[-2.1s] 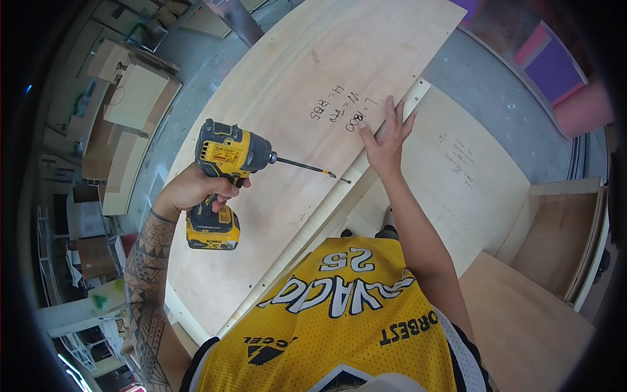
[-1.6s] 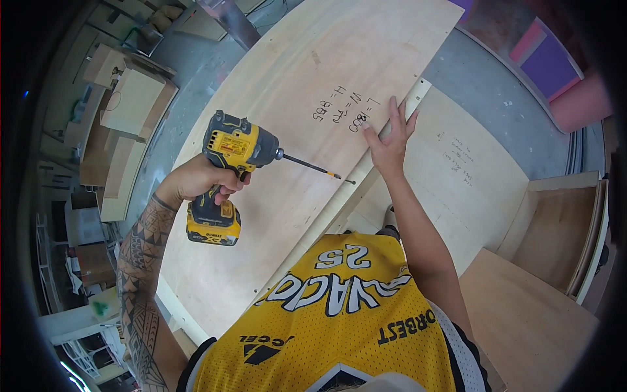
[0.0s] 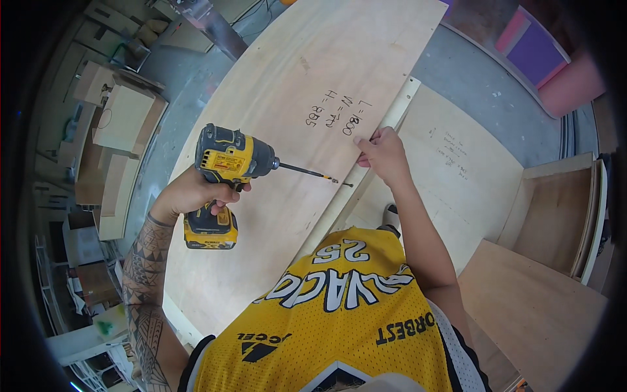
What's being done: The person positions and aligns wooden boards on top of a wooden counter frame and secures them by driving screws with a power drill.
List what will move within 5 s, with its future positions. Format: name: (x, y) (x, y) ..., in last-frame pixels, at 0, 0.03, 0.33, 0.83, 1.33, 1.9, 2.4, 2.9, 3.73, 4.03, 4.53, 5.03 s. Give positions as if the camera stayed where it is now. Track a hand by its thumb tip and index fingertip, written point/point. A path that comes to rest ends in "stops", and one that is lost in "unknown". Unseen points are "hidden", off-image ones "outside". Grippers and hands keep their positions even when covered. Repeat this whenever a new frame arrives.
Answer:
yellow and black cordless drill: (222, 178) (222, 178) (224, 179) (223, 179) (224, 176) (220, 180) (215, 186) (216, 192) (217, 250) (217, 236) (224, 247) (226, 250)
plywood board with handwritten measurements: (286, 139) (286, 139) (287, 140) (289, 142) (288, 141) (285, 138) (285, 137) (283, 138) (209, 242) stops
left hand: (232, 198)/(245, 181) (232, 198)/(245, 181) (234, 199)/(246, 182) (235, 201)/(244, 187) (233, 197)/(245, 181) (232, 203)/(245, 183) (227, 206)/(238, 187) (234, 211)/(239, 189) (236, 245)/(227, 240) (234, 236)/(220, 228) (245, 247)/(230, 237) (249, 250)/(241, 242)
right hand: (356, 137)/(364, 142) (357, 137)/(366, 141) (359, 137)/(369, 140) (362, 136)/(369, 140) (360, 137)/(367, 141) (358, 135)/(367, 138) (360, 131)/(367, 133) (367, 134)/(378, 132) (370, 147)/(378, 145) (365, 151)/(374, 148) (345, 160)/(346, 156) (225, 58)/(232, 35)

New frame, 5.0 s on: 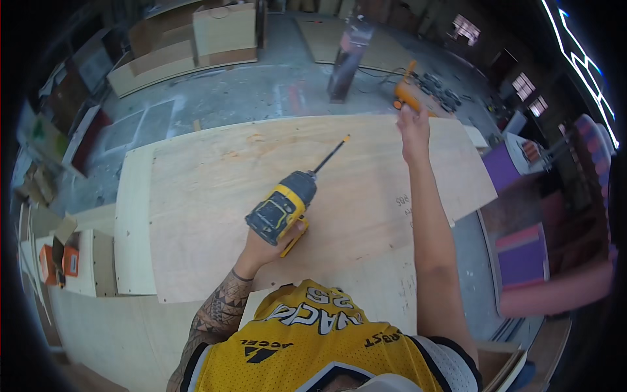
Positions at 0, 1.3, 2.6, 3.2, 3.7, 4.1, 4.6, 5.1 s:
yellow and black cordless drill: (283, 212) (253, 203) hidden hidden hidden (244, 167) stops
plywood board with handwritten measurements: (318, 196) (354, 179) (330, 157) stops
plain plywood board: (485, 335) (485, 335) (485, 335) hidden hidden outside hidden outside
left hand: (306, 228)/(302, 218) (268, 209)/(267, 188) (341, 238)/(344, 225) (401, 281)/(405, 274) (396, 343)/(405, 341) (369, 346)/(372, 343) (359, 371)/(360, 367) (360, 357)/(362, 359)
right hand: (402, 117)/(411, 108) (365, 239)/(385, 211) (409, 384)/(415, 385) unknown

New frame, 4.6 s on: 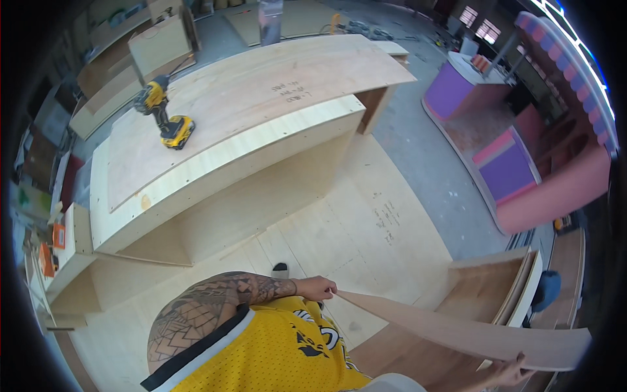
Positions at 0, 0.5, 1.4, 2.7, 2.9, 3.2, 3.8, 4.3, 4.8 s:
yellow and black cordless drill: (162, 114) (162, 114) (162, 114) (155, 121) (133, 143) (112, 158) (140, 133) (179, 99) (177, 94)
plain plywood board: (470, 338) (460, 316) (538, 221) (344, 102) (317, 98) (301, 83) (269, 78) (251, 81) (258, 86)
left hand: (330, 296)/(332, 293) (334, 285)/(338, 288) (463, 163)/(470, 150) (163, 114)/(162, 117) (142, 130)/(141, 136) (121, 147)/(124, 155) (150, 129)/(151, 129) (194, 95)/(192, 86) (192, 89)/(190, 83)

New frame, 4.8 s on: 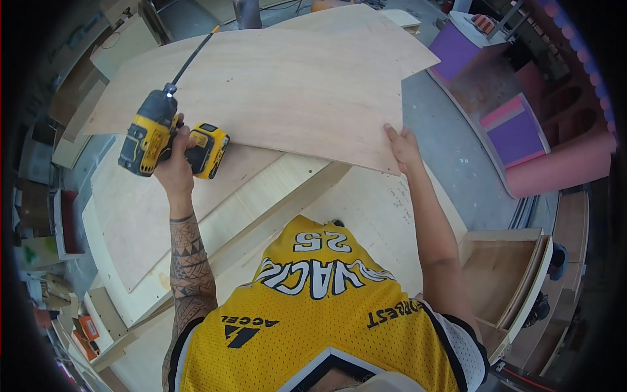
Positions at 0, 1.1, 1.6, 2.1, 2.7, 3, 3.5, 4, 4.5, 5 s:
yellow and black cordless drill: (165, 140) (162, 150) (161, 150) (160, 151) (218, 105) (296, 84) (335, 96) (368, 86) (375, 81) (373, 77)
plain plywood board: (265, 88) (255, 89) (256, 89) (255, 90) (250, 85) (260, 80) (265, 77) (271, 74) (271, 71) (266, 63)
left hand: (184, 130)/(178, 121) (181, 156)/(175, 149) (180, 157)/(175, 149) (179, 157)/(172, 149) (213, 151)/(210, 142) (258, 152)/(250, 134) (265, 158)/(267, 137) (279, 140)/(282, 125) (280, 132)/(285, 121) (282, 128)/(287, 116)
right hand: (384, 124)/(385, 126) (335, 115)/(344, 118) (337, 115)/(344, 116) (337, 115)/(343, 115) (332, 118)/(340, 124) (331, 117)/(337, 123) stops

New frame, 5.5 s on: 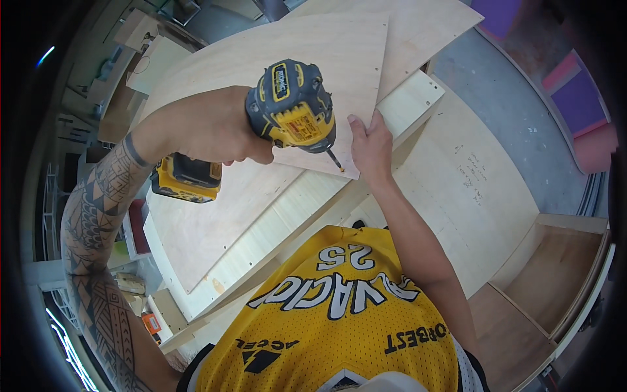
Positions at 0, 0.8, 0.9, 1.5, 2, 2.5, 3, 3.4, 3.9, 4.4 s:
yellow and black cordless drill: (279, 118) (283, 137) (283, 135) (282, 132) (295, 124) (297, 116) (285, 127) (224, 163) (161, 242) (163, 238)
plain plywood board: (255, 73) (273, 80) (273, 79) hidden hidden (278, 62) (276, 73) (271, 82) (259, 94) (260, 92)
left hand: (261, 162)/(270, 142) (262, 178)/(269, 161) (263, 177)/(269, 160) (262, 173)/(267, 156) (275, 166)/(284, 143) (272, 162)/(280, 144) (261, 171)/(277, 146) (233, 196)/(235, 172) (173, 224)/(168, 220) (175, 231)/(168, 233)

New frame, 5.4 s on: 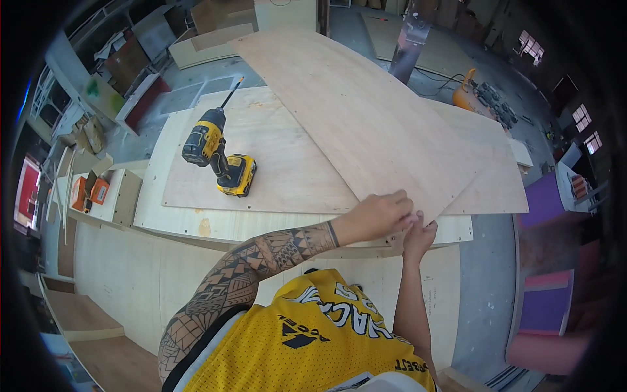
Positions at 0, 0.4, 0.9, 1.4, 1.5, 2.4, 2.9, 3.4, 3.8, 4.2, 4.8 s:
plain plywood board: (370, 118) (378, 121) (402, 177) (409, 258) (409, 273) (428, 264) (424, 270) (432, 318) (468, 321) (459, 360) (477, 388)
left hand: (408, 217)/(401, 210) (297, 127)/(294, 123) (301, 159)/(289, 140) (321, 223)/(312, 196) (321, 243)/(316, 225) (391, 302)/(397, 293) (392, 309)/(406, 295) (390, 357)/(395, 352) outside/(380, 390) outside outside
right hand: (419, 211)/(424, 216) (420, 212)/(426, 215) (458, 294)/(459, 294) outside outside (369, 380)/(364, 364) (355, 344)/(355, 340) (346, 361)/(348, 358) (338, 387)/(339, 382) outside outside/(330, 389)

